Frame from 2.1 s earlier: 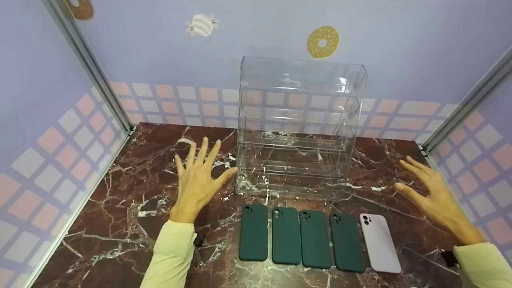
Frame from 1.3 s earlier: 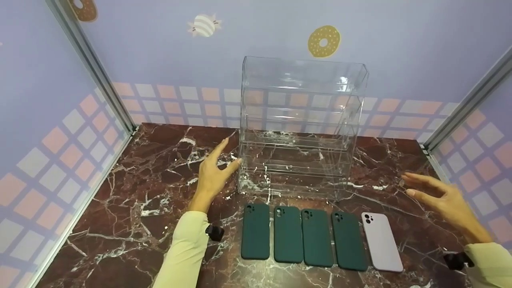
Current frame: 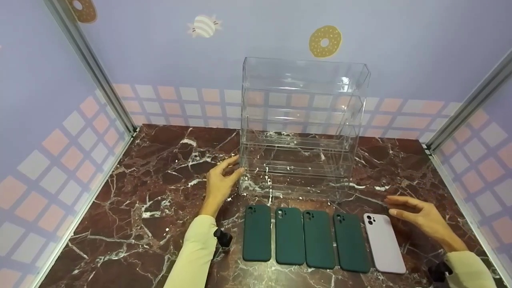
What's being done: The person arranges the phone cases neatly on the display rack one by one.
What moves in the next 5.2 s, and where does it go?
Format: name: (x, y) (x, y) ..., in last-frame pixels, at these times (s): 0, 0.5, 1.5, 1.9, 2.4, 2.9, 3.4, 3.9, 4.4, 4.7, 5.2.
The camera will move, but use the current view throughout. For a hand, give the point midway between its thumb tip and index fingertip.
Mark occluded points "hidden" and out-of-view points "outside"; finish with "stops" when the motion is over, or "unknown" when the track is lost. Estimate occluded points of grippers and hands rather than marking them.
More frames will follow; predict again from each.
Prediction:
lavender phone case: (385, 243) (385, 243) (385, 243) (384, 243) (385, 243) (389, 240) (392, 236) (382, 196) (375, 150) (367, 127) (353, 93)
left hand: (240, 159) (239, 160) (240, 147) stops
right hand: (386, 200) (382, 204) (377, 215) (378, 217) (379, 218) (387, 212) (393, 207) (397, 173) (394, 129) (387, 106) (371, 69)

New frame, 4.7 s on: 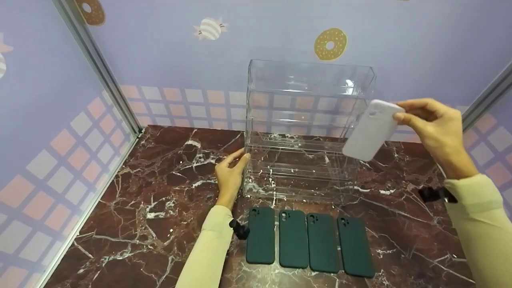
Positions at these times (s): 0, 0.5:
lavender phone case: (373, 130) (358, 97)
right hand: (393, 110) (377, 73)

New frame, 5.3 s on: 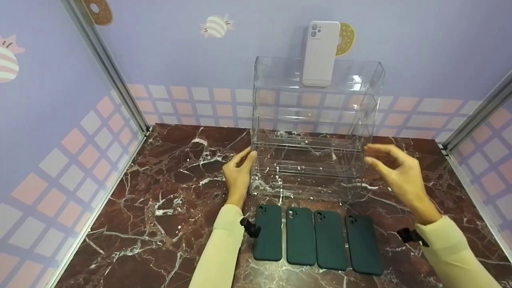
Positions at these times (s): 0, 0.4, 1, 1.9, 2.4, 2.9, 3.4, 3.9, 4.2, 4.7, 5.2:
dark green phone case: (364, 244) (364, 244) (364, 244) (364, 244) (364, 245) (364, 238) (369, 229) (368, 210) (363, 194) (355, 157) (347, 121)
right hand: (363, 152) (361, 175) (359, 198) (357, 218) (360, 219) (364, 210) (372, 198) (377, 184) (375, 169) (371, 134) (363, 97)

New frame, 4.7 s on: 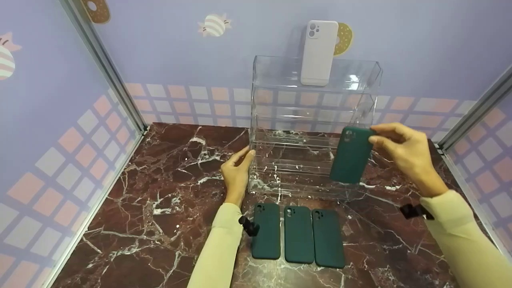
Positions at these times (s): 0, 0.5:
dark green phone case: (353, 155) (345, 120)
right hand: (369, 133) (360, 96)

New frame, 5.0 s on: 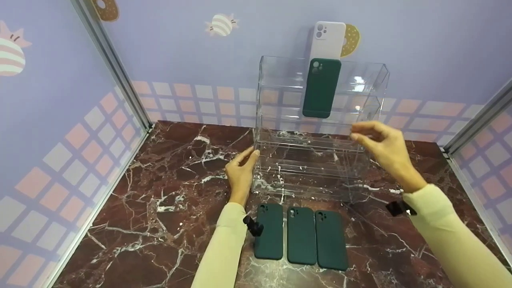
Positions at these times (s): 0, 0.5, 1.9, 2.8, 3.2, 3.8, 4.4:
dark green phone case: (331, 240) (331, 240) (331, 240) (332, 243) (334, 237) (338, 220) (339, 173)
right hand: (349, 130) (343, 165) (329, 214) (331, 219) (336, 211) (344, 193) (353, 152)

